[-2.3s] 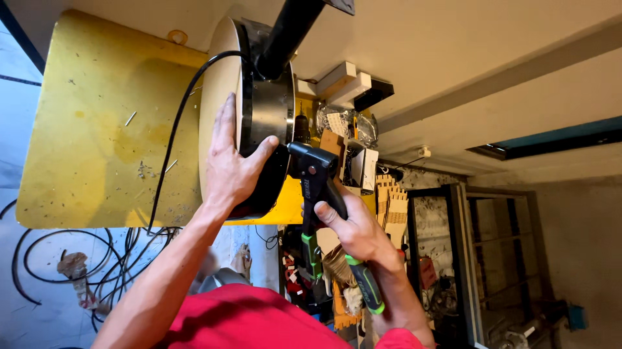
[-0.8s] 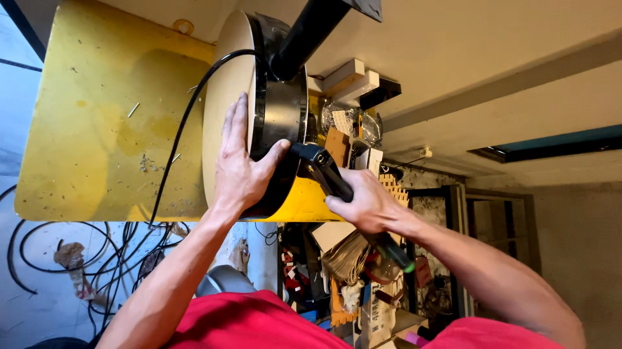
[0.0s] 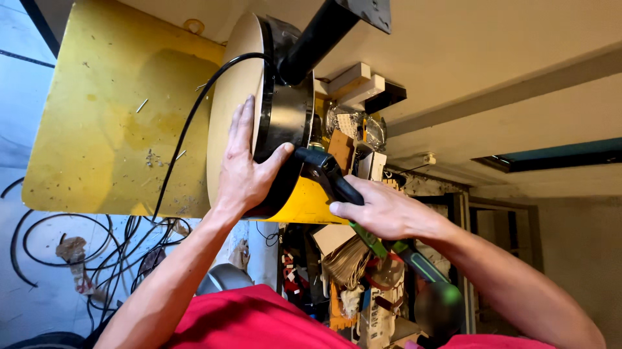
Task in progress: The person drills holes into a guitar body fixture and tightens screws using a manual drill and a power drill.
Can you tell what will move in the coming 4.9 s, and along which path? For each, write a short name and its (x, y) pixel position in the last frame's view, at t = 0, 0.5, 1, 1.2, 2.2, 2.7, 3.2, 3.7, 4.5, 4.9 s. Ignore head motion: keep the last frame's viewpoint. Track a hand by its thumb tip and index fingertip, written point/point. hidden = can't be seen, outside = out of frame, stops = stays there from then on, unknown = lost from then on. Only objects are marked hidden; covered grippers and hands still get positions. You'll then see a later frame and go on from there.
round black and tan fixture with mounting post: (262, 114) (264, 115) (263, 115) (263, 114) (261, 134) (261, 134) (261, 134) (277, 124) (290, 119) (293, 117)
black and green hand rivet gun: (352, 206) (347, 204) (355, 215) (351, 211) (345, 226) (343, 225) (376, 227) (359, 254) (311, 194) (311, 192)
left hand: (292, 148)/(251, 94) (293, 147)/(252, 94) (293, 147)/(253, 94) (295, 146)/(254, 93) (408, 281)/(352, 245) (389, 280)/(348, 252) (321, 228)/(315, 205) (301, 190)/(306, 161) (300, 187)/(286, 149) (299, 186)/(285, 149)
right hand: (336, 206)/(339, 203) (328, 204)/(340, 203) (336, 211)/(334, 194) (327, 207)/(330, 200) (316, 230)/(326, 213) (319, 219)/(332, 218) (354, 223)/(364, 237) (358, 241)/(351, 247) (293, 183)/(302, 185) (291, 184)/(298, 185)

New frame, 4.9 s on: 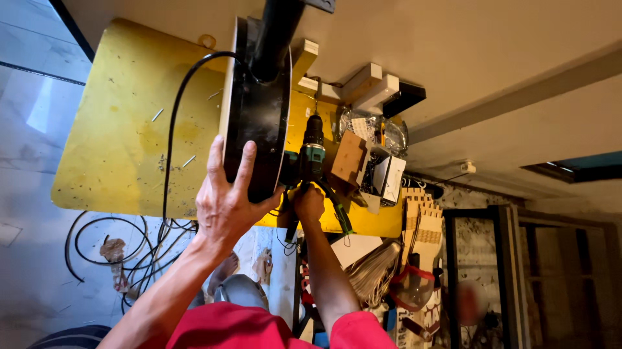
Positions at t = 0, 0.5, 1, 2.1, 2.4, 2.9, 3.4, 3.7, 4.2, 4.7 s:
round black and tan fixture with mounting post: (259, 111) (253, 113) (238, 118) (216, 121) (217, 116) (213, 115) (209, 112) stops
teal and black cordless drill: (312, 151) (311, 151) (378, 186) (282, 180) (267, 182) (253, 169) (254, 162) stops
right hand: (300, 190)/(307, 191) (288, 154)/(292, 155) (347, 180)/(347, 194) (331, 211)/(339, 206) (340, 213)/(328, 186) (337, 203)/(320, 181) stops

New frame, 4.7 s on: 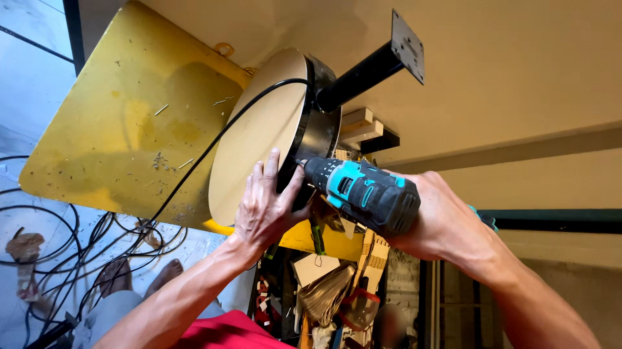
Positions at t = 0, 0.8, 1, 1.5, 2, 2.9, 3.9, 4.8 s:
round black and tan fixture with mounting post: (276, 134) (276, 134) (277, 135) (277, 135) (277, 134) (308, 140) stops
teal and black cordless drill: (363, 194) (361, 193) (363, 194) (361, 198) (407, 202) (334, 183) (337, 177) (337, 177)
right hand: (393, 229)/(385, 212) (387, 225)/(384, 213) (384, 223)/(384, 215) (373, 225)/(371, 218) (404, 239)/(411, 227) (290, 180)/(292, 183) (347, 206)/(348, 201) (350, 201)/(348, 197)

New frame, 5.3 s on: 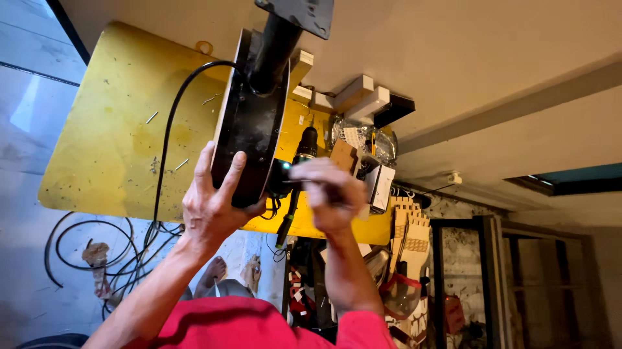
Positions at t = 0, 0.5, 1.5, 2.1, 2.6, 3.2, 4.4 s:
round black and tan fixture with mounting post: (251, 121) (235, 124) (252, 121) (237, 116) (234, 119) (230, 121) (226, 117)
black and green hand rivet gun: (296, 199) (296, 199) (307, 206) (318, 234) (277, 225) (253, 212) (285, 194)
small silver rivet: (290, 181) (231, 155) (233, 147) (233, 147) (233, 147) hidden hidden
left hand: (263, 191)/(242, 155) (263, 188)/(243, 156) (268, 189)/(247, 156) (265, 184)/(247, 147) (267, 181)/(250, 143) (266, 179)/(250, 144) (269, 181)/(250, 149)
right hand: (305, 185)/(304, 179) (234, 154)/(227, 149) (298, 195)/(324, 188) (306, 235)/(317, 219) (273, 221)/(277, 221) (251, 200)/(263, 209) (278, 191)/(293, 195)

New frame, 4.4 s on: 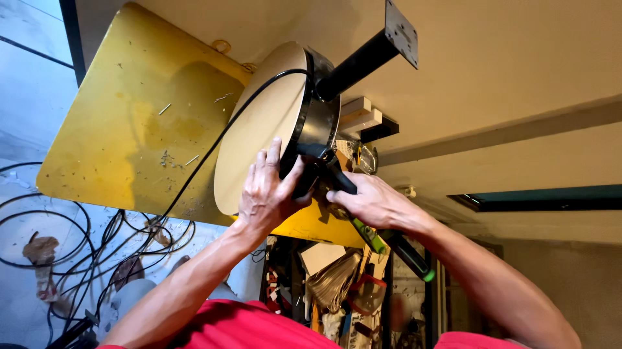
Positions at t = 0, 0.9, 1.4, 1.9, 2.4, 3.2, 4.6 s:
round black and tan fixture with mounting post: (280, 126) (279, 127) (278, 125) (279, 124) (280, 129) (281, 128) (302, 136)
black and green hand rivet gun: (355, 202) (360, 204) (357, 199) (347, 195) (366, 212) (348, 206) (342, 263)
left hand: (308, 187)/(302, 158) (304, 189)/(300, 161) (302, 189)/(299, 160) (308, 187)/(299, 160) (302, 192)/(297, 165) (302, 191)/(294, 162) (298, 203)/(280, 158)
right hand: (334, 198)/(341, 202) (330, 204)/(343, 207) (332, 191)/(338, 193) (324, 200)/(339, 198) (342, 211)/(342, 202) (315, 203)/(334, 203) (343, 240)/(335, 249)

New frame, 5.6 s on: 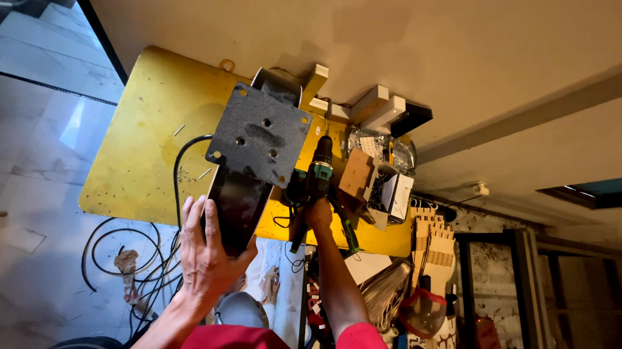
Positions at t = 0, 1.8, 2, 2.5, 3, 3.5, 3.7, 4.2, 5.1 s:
round black and tan fixture with mounting post: (251, 165) (167, 206) (215, 182) (233, 160) (236, 153) (250, 155) (256, 152) (267, 150) (262, 150)
black and green hand rivet gun: (321, 208) hidden hidden (326, 228) stops
teal and black cordless drill: (321, 170) (321, 170) (321, 170) (321, 170) (321, 170) (321, 170) (321, 170) (321, 170) (349, 171)
black power cable: (177, 170) (66, 167) (154, 176) (204, 145) (210, 130) stops
left hand: (253, 234)/(209, 203) (25, 212)/(27, 202) (116, 250)/(135, 235) (191, 199)/(197, 180) (190, 189)/(184, 163) (266, 141)/(231, 114) (266, 138)/(232, 116) (269, 137)/(236, 118) (278, 150)/(228, 118)
right hand: (311, 205)/(316, 205) (213, 254)/(208, 180) (231, 205)/(262, 153) (234, 162)/(281, 133) (228, 147)/(283, 120) (234, 201)/(284, 121) (248, 196)/(295, 131) (326, 181)/(339, 155) (321, 171)/(332, 172)

